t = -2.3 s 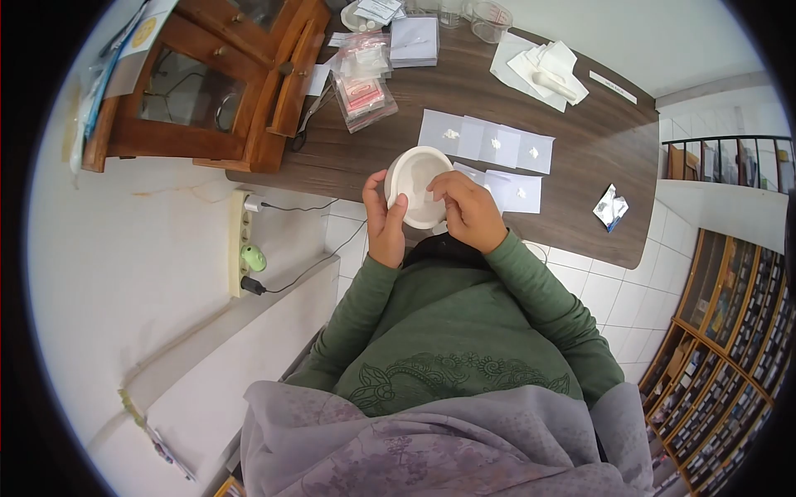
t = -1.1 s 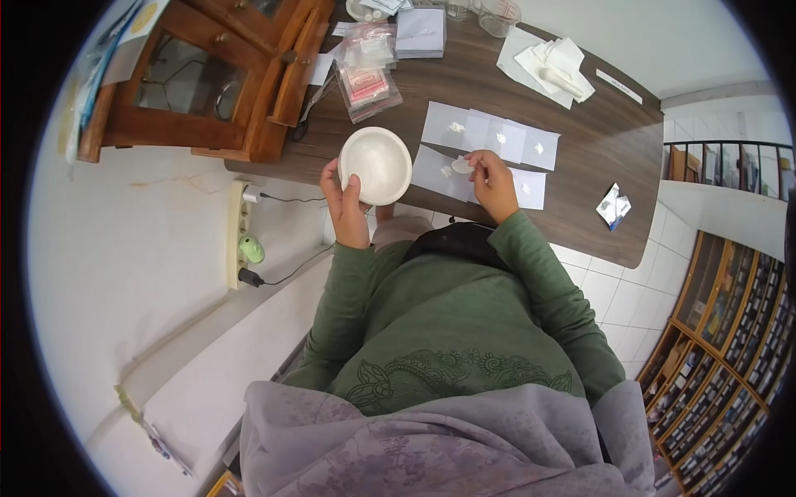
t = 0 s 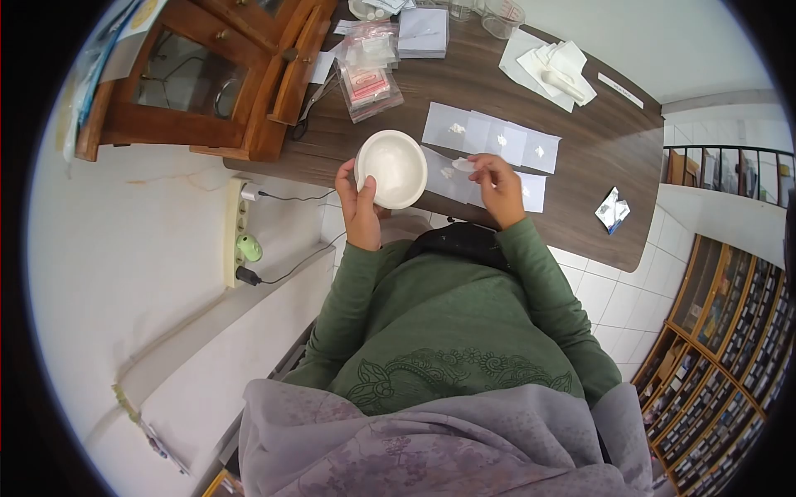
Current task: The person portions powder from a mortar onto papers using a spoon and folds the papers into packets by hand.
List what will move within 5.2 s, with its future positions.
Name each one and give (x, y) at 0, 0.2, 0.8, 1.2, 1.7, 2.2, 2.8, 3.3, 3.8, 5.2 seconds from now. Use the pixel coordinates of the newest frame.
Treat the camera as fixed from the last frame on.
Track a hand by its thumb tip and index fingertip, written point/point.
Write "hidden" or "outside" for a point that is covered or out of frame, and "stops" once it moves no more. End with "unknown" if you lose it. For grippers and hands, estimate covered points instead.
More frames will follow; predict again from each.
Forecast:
white ceramic mortar: (391, 169) (403, 173) (424, 183) (422, 180) (428, 182) (435, 183) (440, 185) (432, 183) (430, 183) (447, 190)
small white plastic spoon: (465, 164) (472, 161) (442, 181) (431, 191) (435, 169) (441, 166) (445, 165) (439, 189) (472, 182) (498, 177)
left hand: (368, 178)/(355, 159) (379, 180)/(366, 159) (409, 191)/(391, 162) (410, 190)/(390, 160) (406, 190)/(394, 160) (414, 192)/(400, 158) (420, 210)/(397, 163) (427, 212)/(393, 170) (415, 202)/(393, 167) (424, 201)/(409, 167)
right hand: (481, 168)/(477, 168) (492, 161)/(489, 160) (458, 181)/(450, 177) (448, 187)/(443, 182) (458, 174)/(448, 166) (469, 185)/(459, 179) (475, 194)/(464, 184) (462, 186)/(457, 185) (492, 178)/(491, 176) (524, 178)/(518, 180)

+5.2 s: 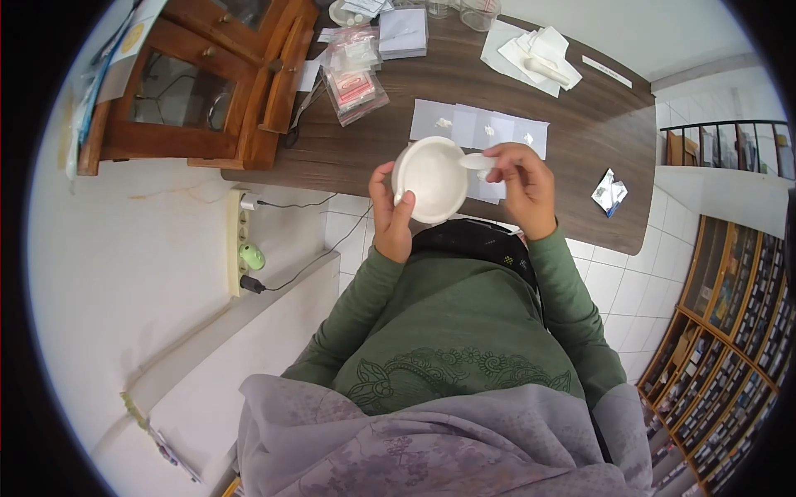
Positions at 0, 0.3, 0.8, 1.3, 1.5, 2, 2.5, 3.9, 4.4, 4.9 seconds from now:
white ceramic mortar: (430, 180) (442, 188) (434, 181) (438, 182) (431, 179) (424, 177) (451, 185) (457, 194) stops
small white plastic spoon: (479, 162) (447, 163) (443, 189) (480, 180) (535, 174) (528, 177) (485, 173) (458, 176) (451, 198) (452, 194)
left hand: (407, 192)/(392, 161) (429, 199)/(408, 164) (428, 200)/(400, 165) (429, 200)/(404, 167) (414, 193)/(394, 161) (400, 192)/(383, 163) (412, 187)/(415, 163) (430, 190)/(429, 159) (430, 190)/(426, 157) (426, 191)/(421, 157)
right hand: (505, 160)/(499, 163) (475, 172)/(462, 168) (464, 185)/(460, 183) (499, 178)/(497, 176) (550, 176)/(548, 176) (540, 184)/(537, 182) (511, 181)/(505, 173) (483, 183)/(474, 174) (481, 198)/(469, 189) (482, 199)/(468, 189)

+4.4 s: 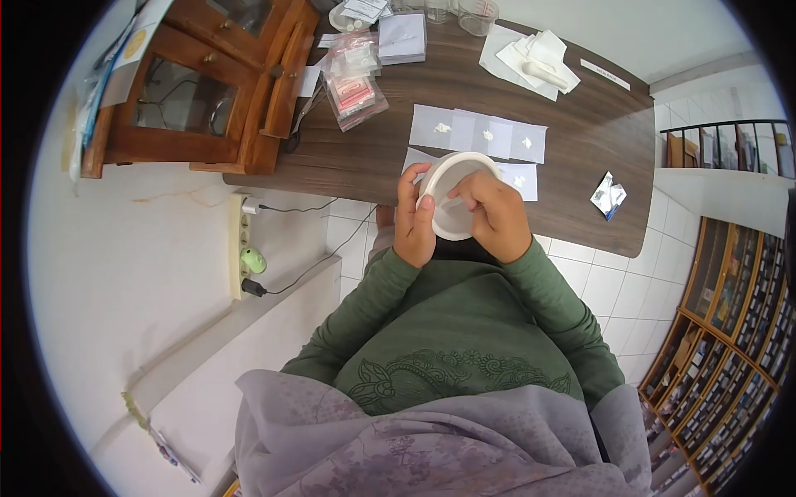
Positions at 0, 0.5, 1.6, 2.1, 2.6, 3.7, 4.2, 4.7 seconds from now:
white ceramic mortar: (458, 195) (454, 193) (451, 192) (449, 189) (432, 183) (396, 176) stops
small white plastic spoon: (448, 203) (449, 199) (455, 178) (458, 172) (437, 193) (511, 138) (502, 129) (491, 133)
left hand: (427, 195)/(424, 162) (423, 196)/(419, 162) (421, 198)/(416, 163) (421, 207)/(409, 164) (412, 206)/(390, 171) (363, 187)/(359, 166) stops
right hand: (478, 202)/(465, 193) (479, 203)/(465, 193) (482, 195)/(467, 181) (489, 190)/(476, 177) (463, 192)/(459, 190) (530, 135)/(528, 139) (518, 127)/(514, 129) (503, 139)/(499, 135)

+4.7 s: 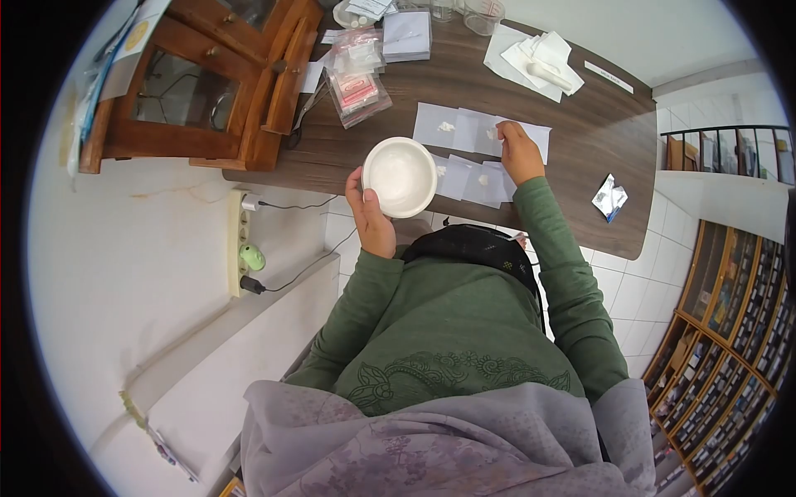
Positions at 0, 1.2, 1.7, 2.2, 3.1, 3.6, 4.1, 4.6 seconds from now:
white ceramic mortar: (399, 178) (456, 181) (445, 175) (430, 180) (396, 175) (442, 188) (450, 193) (450, 190)
small white plastic spoon: (495, 133) (462, 168) (458, 177) (433, 194) (440, 168) (428, 176) (443, 175) (444, 200)
left hand: (364, 188)/(361, 166) (440, 187)/(425, 153) (431, 187)/(414, 154) (414, 194)/(399, 164) (371, 185)/(361, 165) (412, 185)/(411, 162) (428, 192)/(421, 161) (425, 193)/(415, 160)
right hand: (507, 139)/(503, 135) (493, 183)/(479, 170) (482, 182)/(476, 175) (451, 185)/(447, 188) (461, 183)/(450, 174) (456, 177)/(448, 171) (470, 184)/(458, 178) (473, 201)/(459, 194)

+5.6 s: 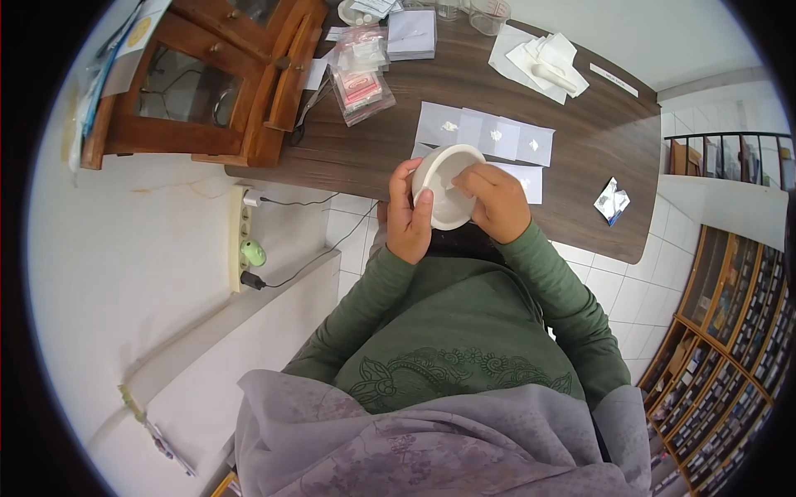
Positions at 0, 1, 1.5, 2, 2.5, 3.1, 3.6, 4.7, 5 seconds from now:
white ceramic mortar: (449, 186) (435, 175) (411, 172) (399, 174) (398, 174) (434, 181) (452, 191) (451, 184) (457, 191)
small white plastic spoon: (449, 186) (443, 181) (423, 189) (521, 164) (531, 144) (493, 165) (452, 171) (454, 163) (445, 190)
left hand: (428, 191)/(415, 157) (419, 195)/(396, 158) (407, 194)/(383, 163) (372, 184)/(361, 163) (371, 183)/(360, 162) (391, 179)/(402, 160) (422, 189)/(422, 165) (414, 184)/(422, 158) (418, 185)/(431, 156)
right hand: (478, 196)/(464, 186) (469, 188)/(459, 179) (436, 188)/(434, 187) (542, 168)/(539, 170) (544, 158)/(539, 150) (523, 167)/(516, 167) (476, 185)/(465, 171) (479, 172)/(474, 167) (470, 195)/(462, 191)

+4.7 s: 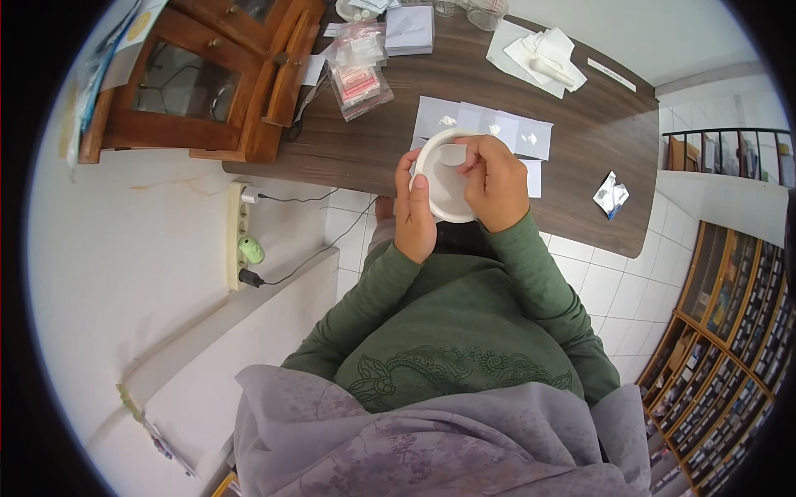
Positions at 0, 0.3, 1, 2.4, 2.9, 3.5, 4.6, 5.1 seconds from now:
white ceramic mortar: (450, 175) (457, 181) (472, 190) (432, 149) (407, 156) (407, 164) (605, 171) (622, 121)
small white plastic spoon: (453, 154) (444, 180) (466, 172) (439, 164) (463, 163) (470, 169) (608, 176) (623, 124)
left hand: (413, 175)/(421, 149) (417, 176)/(430, 147) (439, 184)/(447, 148) (426, 180)/(397, 137) (391, 168)/(375, 143) (367, 171)/(372, 151) (514, 175)/(508, 146) (384, 186)/(379, 168)
right hand: (479, 163)/(473, 158) (470, 185)/(462, 181) (495, 186)/(480, 176) (468, 170)/(461, 172) (487, 167)/(482, 167) (497, 179)/(485, 169) (605, 192)/(612, 172) (623, 133)/(631, 127)

